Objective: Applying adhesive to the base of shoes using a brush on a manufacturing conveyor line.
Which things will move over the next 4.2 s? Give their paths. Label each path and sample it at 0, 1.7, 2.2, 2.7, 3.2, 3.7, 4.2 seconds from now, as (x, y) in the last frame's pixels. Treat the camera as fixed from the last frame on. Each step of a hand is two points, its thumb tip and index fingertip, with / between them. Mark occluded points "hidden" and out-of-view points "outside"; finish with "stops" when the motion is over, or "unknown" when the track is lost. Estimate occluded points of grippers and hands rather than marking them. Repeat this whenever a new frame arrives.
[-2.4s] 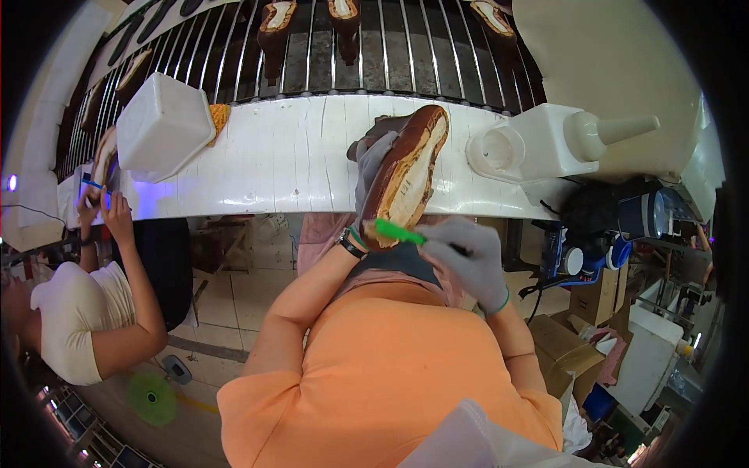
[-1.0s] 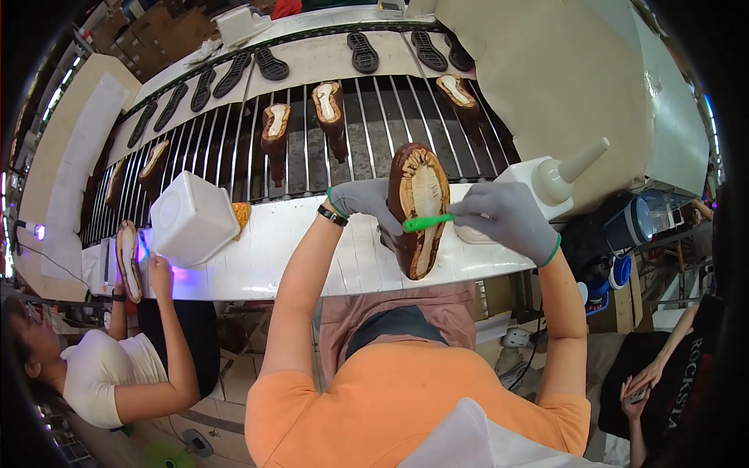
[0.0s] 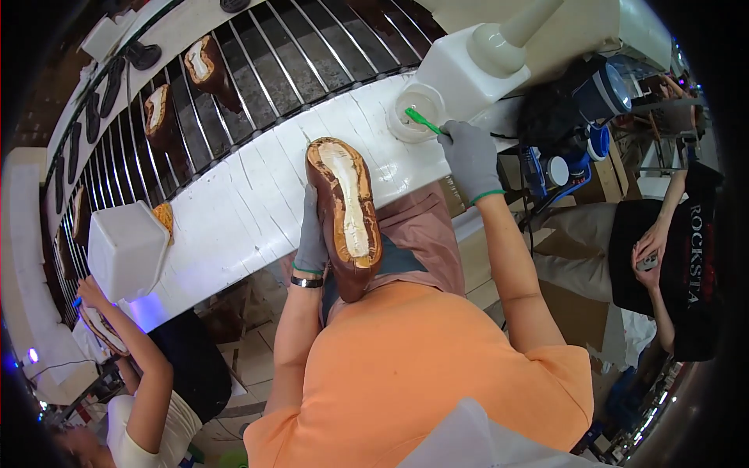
brown leather boot: (345, 214) (344, 180) (338, 175) (345, 184) (369, 225) (370, 252) (356, 195)
green toothbrush: (429, 125) (413, 187) (411, 190) (414, 200) (407, 209) (403, 207) (366, 102)
left hand: (308, 188)/(343, 179) (313, 154)/(323, 136) (291, 141)/(311, 128) (299, 137)/(324, 133) (360, 166)/(391, 165) (407, 249)/(409, 212) (314, 145)/(345, 138)
right hand: (443, 135)/(447, 130) (440, 179)/(428, 171) (436, 178)/(424, 168) (441, 190)/(425, 175) (429, 198)/(408, 183) (419, 194)/(396, 182) (403, 106)/(394, 95)

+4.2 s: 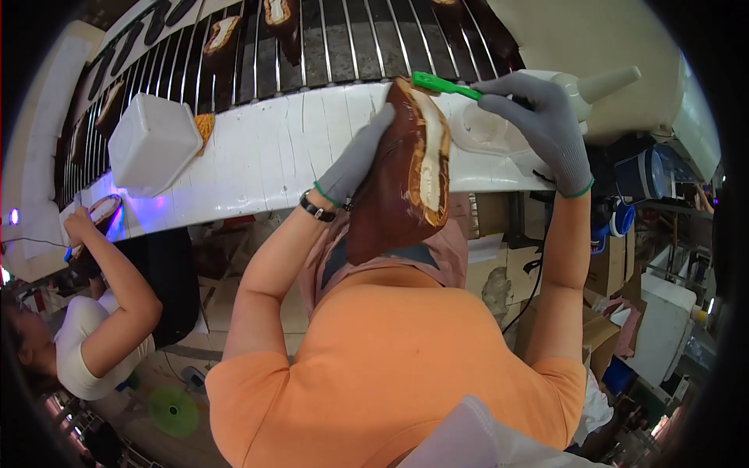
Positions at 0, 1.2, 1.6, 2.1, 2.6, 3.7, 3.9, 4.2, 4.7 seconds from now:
brown leather boot: (406, 170) (394, 125) (394, 183) (399, 191) (382, 123) outside (341, 3) stops
green toothbrush: (456, 89) (443, 176) (452, 188) (468, 161) (500, 156) (434, 141) (433, 139) (431, 138) (425, 130)
left hand: (389, 109)/(415, 117) (353, 84)/(372, 83) (399, 119)/(423, 132) (426, 160)/(441, 151) (372, 156)/(340, 100) (313, 66)/(321, 47) (343, 46)/(321, 26) (352, 73)/(335, 60) (353, 79)/(349, 74)
right hand: (487, 104)/(482, 93) (471, 174)/(462, 158) (475, 187)/(464, 168) (490, 147)/(477, 134) (488, 160)/(481, 163) (439, 148)/(421, 151) (439, 147)/(420, 149) (437, 144)/(420, 147) (432, 143)/(415, 141)

